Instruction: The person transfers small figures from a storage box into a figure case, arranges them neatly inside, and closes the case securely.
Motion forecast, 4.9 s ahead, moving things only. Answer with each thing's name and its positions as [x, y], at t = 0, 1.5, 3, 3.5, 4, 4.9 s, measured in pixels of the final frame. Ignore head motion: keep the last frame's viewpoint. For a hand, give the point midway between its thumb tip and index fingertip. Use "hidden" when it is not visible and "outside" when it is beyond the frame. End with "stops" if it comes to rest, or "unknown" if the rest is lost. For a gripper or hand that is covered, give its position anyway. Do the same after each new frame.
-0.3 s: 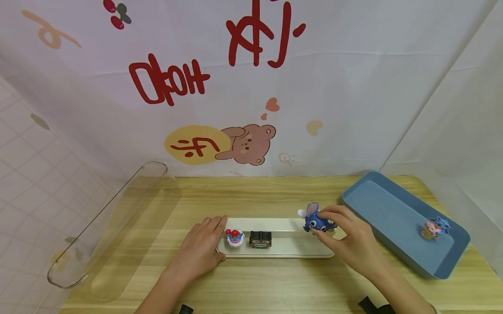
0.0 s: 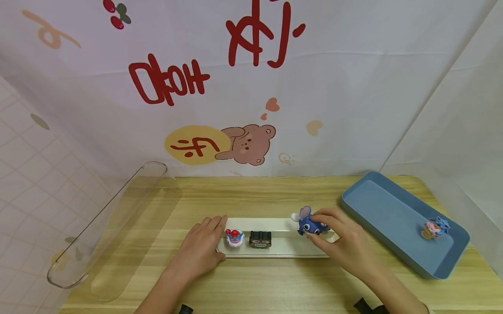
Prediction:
dark blue Stitch figure with big ears: [310, 225] [292, 241] stops
right hand: [311, 231] [292, 249] [294, 246] stops

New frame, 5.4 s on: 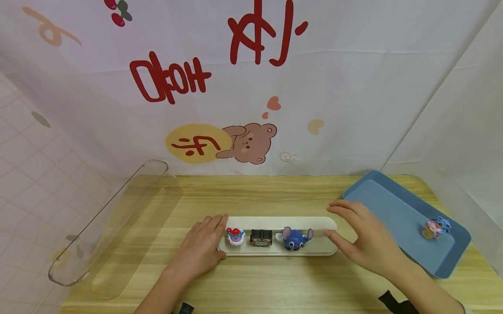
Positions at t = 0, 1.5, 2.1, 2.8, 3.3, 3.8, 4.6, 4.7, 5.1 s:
blue and pink Stitch ice cream figure: [436, 228] [436, 228] [438, 227] [436, 225] [436, 223] [435, 217] [422, 214] [417, 214] [403, 214]
right hand: [327, 222] [432, 214] [439, 225] [434, 223] [438, 221] [435, 218] [423, 212] [421, 214] [411, 218]

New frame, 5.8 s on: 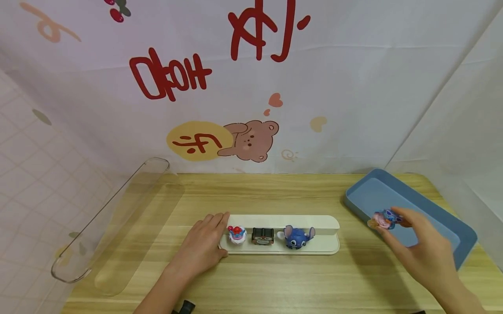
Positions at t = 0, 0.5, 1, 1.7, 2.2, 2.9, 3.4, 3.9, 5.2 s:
blue and pink Stitch ice cream figure: [384, 220] [366, 223] [351, 226] [336, 233] [329, 236] stops
right hand: [391, 223] [372, 227] [355, 230] [339, 235] [333, 237] [330, 239] [330, 237] [342, 233] [338, 243]

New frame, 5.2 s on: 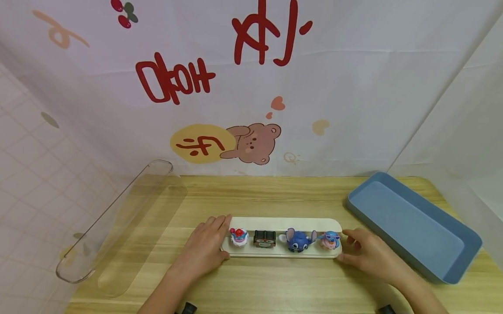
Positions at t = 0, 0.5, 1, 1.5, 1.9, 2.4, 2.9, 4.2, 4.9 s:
left hand: [230, 238] [230, 237] [230, 237] [230, 237] [225, 235] [205, 221] [171, 205] [116, 224] [119, 221]

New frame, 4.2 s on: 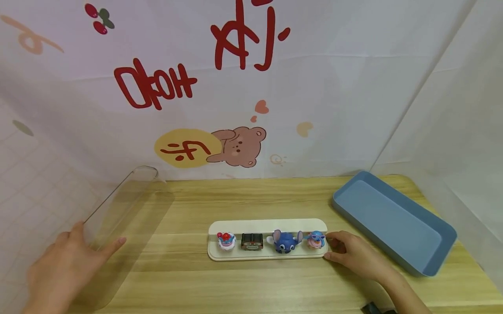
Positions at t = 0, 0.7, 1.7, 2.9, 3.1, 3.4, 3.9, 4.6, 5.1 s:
clear plastic case cover: [108, 236] [113, 234] [133, 211] [191, 175] [201, 175] [220, 175] [246, 187] [282, 199] [282, 209]
left hand: [98, 233] [101, 230] [125, 214] [166, 187] [178, 184] [195, 183] [219, 189] [251, 198] [253, 204]

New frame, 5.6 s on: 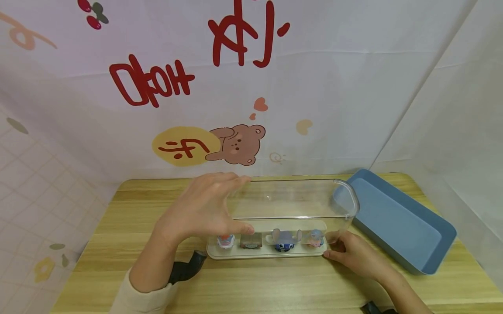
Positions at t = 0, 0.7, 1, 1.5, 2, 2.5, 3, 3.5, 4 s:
clear plastic case cover: [281, 214] [279, 218] [278, 219] [277, 221] [276, 221] [274, 223] [274, 224] stops
left hand: [252, 208] [254, 211] [254, 212] [254, 214] [256, 215] [256, 215] [256, 217] [256, 219] [257, 221]

